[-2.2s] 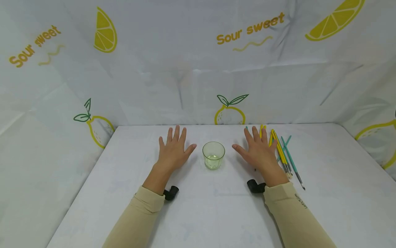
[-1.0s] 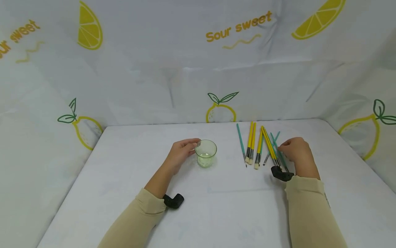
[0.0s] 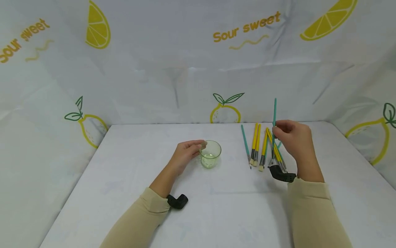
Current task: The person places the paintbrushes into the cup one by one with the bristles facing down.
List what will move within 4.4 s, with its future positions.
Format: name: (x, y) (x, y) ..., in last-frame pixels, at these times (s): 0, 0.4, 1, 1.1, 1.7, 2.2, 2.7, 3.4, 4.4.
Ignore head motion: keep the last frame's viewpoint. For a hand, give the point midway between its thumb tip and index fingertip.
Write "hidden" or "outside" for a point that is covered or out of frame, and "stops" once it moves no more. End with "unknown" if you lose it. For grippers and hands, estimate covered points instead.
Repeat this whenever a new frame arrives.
teal fine-tip paintbrush: (274, 130) (249, 124) (220, 134) (219, 136) stops
right hand: (280, 126) (253, 121) (224, 134) (223, 136) (222, 138) (224, 137) (243, 132) (282, 142) (279, 147)

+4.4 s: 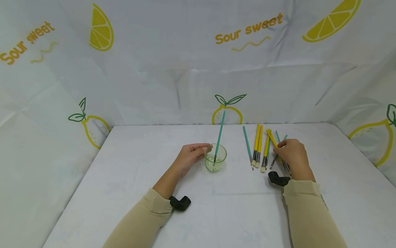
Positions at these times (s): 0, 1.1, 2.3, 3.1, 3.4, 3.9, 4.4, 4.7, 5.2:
medium yellow paintbrush: (277, 148) (261, 123) (224, 140) (220, 140) stops
right hand: (282, 149) (265, 125) (227, 141) (223, 144) (223, 144) (233, 138) (266, 131) (274, 140) (278, 152)

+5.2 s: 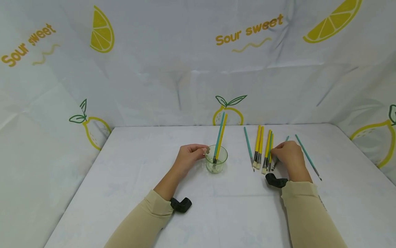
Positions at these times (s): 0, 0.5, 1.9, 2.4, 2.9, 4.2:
thin yellow paintbrush: (269, 150) (271, 151) (255, 123) (230, 133) (221, 141) (216, 140)
right hand: (279, 153) (277, 155) (255, 126) (233, 136) (225, 143) (229, 141)

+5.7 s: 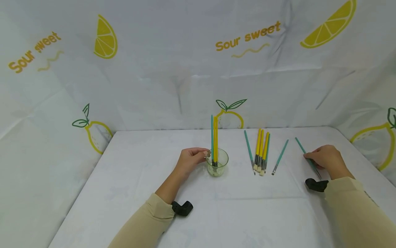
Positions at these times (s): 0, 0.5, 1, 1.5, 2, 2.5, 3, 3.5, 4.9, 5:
teal small-tip paintbrush: hidden (300, 148) (270, 134) (240, 126) (225, 141) (220, 144) stops

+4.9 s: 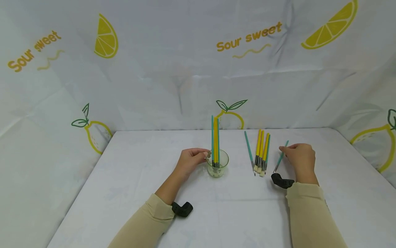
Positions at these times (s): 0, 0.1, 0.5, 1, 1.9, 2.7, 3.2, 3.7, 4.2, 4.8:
teal flat-tip paintbrush: (280, 158) (280, 158) (280, 158) (281, 158) (272, 135) (246, 126) (227, 139) (221, 145) stops
right hand: (289, 151) (289, 154) (288, 158) (287, 159) (277, 131) (250, 127) (231, 139) (225, 146) stops

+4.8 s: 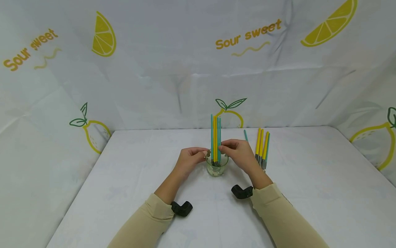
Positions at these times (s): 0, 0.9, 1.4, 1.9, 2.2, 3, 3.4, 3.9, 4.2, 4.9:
thick yellow paintbrush: (260, 150) (260, 150) (260, 150) (260, 150) (258, 150) (259, 146) (257, 136) (257, 129) (255, 126) (245, 121)
right hand: (224, 146) (255, 136) (269, 148) (265, 155) (263, 156) (264, 150) (263, 143) (261, 134) (257, 129) (245, 126)

